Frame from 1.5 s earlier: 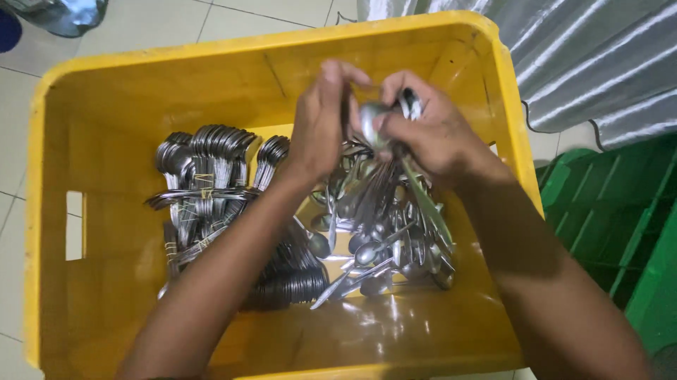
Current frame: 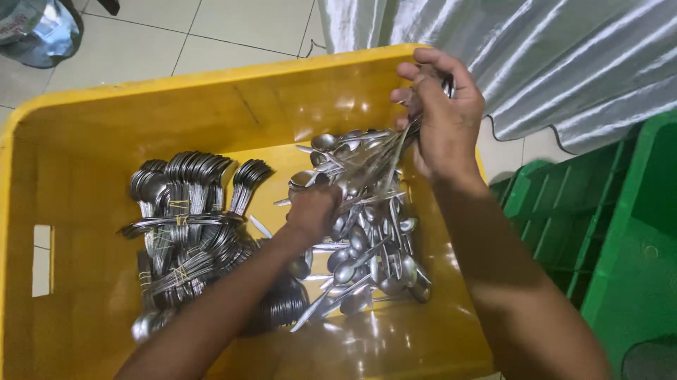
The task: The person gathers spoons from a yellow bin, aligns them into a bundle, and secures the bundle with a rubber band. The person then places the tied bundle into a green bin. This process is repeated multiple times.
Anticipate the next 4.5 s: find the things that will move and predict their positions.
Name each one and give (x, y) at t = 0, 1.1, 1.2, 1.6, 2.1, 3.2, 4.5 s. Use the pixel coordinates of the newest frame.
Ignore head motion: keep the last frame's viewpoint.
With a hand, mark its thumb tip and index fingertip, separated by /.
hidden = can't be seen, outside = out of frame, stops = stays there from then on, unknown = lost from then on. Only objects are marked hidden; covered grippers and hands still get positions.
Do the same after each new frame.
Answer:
bundle of metal spoons: (397, 148) (403, 129) (402, 130) (393, 137) (365, 175) (393, 157) (396, 143)
left hand: (338, 204)/(333, 204) (317, 183)/(312, 198) (328, 198)/(314, 211) (310, 185)/(306, 188) (304, 123)/(306, 119) (283, 167)/(274, 192) (292, 173)/(282, 160)
right hand: (420, 77)/(429, 52) (449, 88)/(455, 67) (448, 85)/(457, 64) (419, 84)/(429, 59) (355, 137)/(359, 117) (390, 90)/(393, 78) (419, 82)/(420, 49)

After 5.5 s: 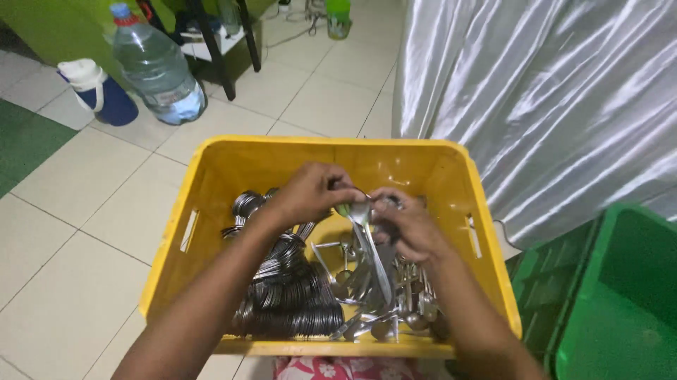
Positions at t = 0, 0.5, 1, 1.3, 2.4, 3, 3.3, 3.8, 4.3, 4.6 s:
bundle of metal spoons: (370, 253) (343, 272) (362, 268) (360, 264) (359, 278) (364, 277) (367, 278) (374, 274) (375, 273) (366, 265)
left hand: (356, 201)/(349, 196) (337, 194)/(342, 189) (344, 278)/(345, 261) (365, 283)/(350, 252) (344, 278)/(340, 271) (345, 275)/(342, 266) (348, 269)/(345, 271) (375, 266)/(356, 275) (361, 275)/(352, 275) (348, 222)/(356, 236)
right hand: (373, 201)/(374, 193) (367, 234)/(369, 184) (381, 223)/(387, 202) (384, 222)/(390, 216) (389, 222)/(393, 212) (395, 226)/(399, 213) (400, 227)/(402, 214) (411, 227)/(413, 216) (407, 227)/(412, 216) (418, 225)/(418, 221)

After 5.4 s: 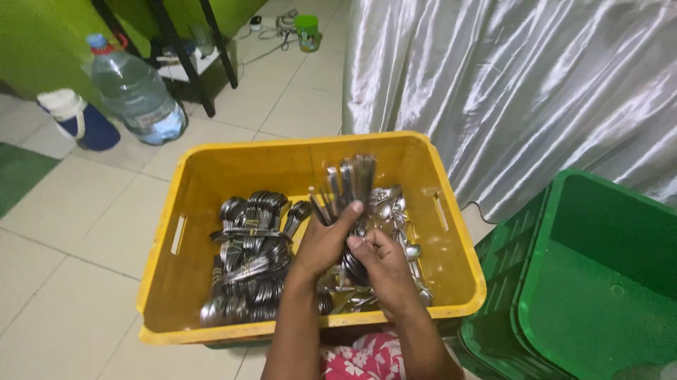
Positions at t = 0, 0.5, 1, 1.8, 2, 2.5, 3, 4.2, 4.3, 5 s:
bundle of metal spoons: (349, 211) (340, 223) (333, 224) (330, 227) (325, 229) (324, 228) (314, 234) (323, 230) (324, 227) (334, 226)
left hand: (355, 209)/(363, 214) (343, 221)/(353, 234) (333, 218)/(337, 221) (332, 226)/(329, 227) (340, 224)/(333, 221) (341, 225)/(331, 224) (335, 220)/(328, 220) (319, 222)/(324, 229) (317, 220)/(326, 228) (325, 227)/(327, 214)
right hand: (355, 242)/(362, 257) (350, 242)/(355, 231) (345, 233)/(337, 248) (346, 232)/(341, 240) (342, 234)/(338, 237) (338, 237)/(336, 232) (326, 250)/(324, 252) (328, 244)/(328, 246) (327, 243)/(329, 244) (337, 235)/(339, 238)

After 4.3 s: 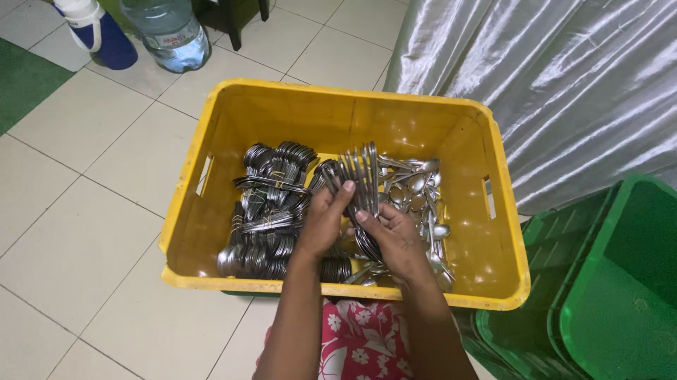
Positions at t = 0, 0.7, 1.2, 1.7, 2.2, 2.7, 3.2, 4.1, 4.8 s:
bundle of metal spoons: (357, 195) (368, 196) (363, 195) (362, 199) (362, 202) (369, 204) (373, 201) (351, 210) (344, 222)
left hand: (349, 185)/(356, 195) (357, 195)/(360, 181) (360, 197)/(358, 190) (356, 200)/(357, 194) (356, 203)/(358, 192) (355, 198)/(355, 189) (350, 194)/(357, 194) (344, 198)/(336, 192) (351, 195)/(360, 205)
right hand: (359, 214)/(358, 215) (371, 207)/(371, 210) (366, 210)/(365, 209) (362, 217)/(361, 217) (357, 222)/(356, 218) (364, 216)/(360, 215) (366, 212)/(365, 217) (330, 223)/(330, 219) (340, 234)/(334, 237)

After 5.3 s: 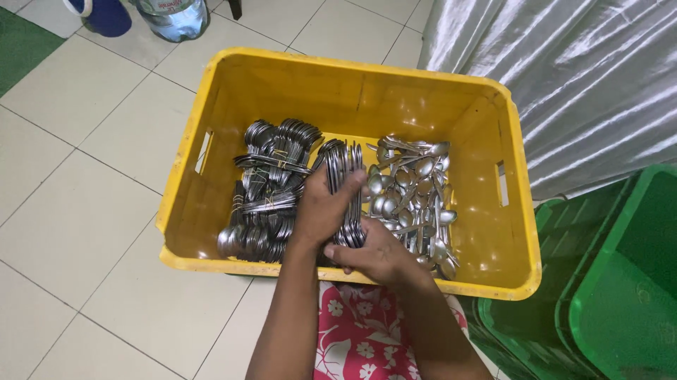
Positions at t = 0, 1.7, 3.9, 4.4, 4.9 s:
bundle of metal spoons: (345, 195) hidden hidden hidden (414, 310)

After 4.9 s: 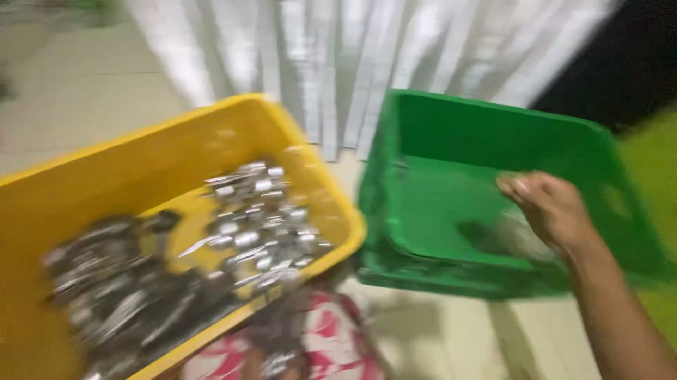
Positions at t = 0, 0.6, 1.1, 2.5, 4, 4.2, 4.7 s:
bundle of metal spoons: (280, 343) (187, 285) (187, 299) (162, 363) (159, 374) (171, 368) (191, 370)
rubber band: (510, 184) (250, 268) (164, 280) (130, 349) outside (196, 352) (197, 319)
left hand: (293, 372)/(296, 362) (215, 329)/(212, 321) (225, 338)/(223, 333) outside (126, 370)/(181, 376) (144, 375)/(195, 368) (174, 372)/(219, 377)
right hand: (516, 191)/(524, 197) (276, 236)/(259, 245) (171, 323)/(133, 264) outside/(87, 309) outside (247, 306)/(244, 249) (190, 318)/(195, 264)

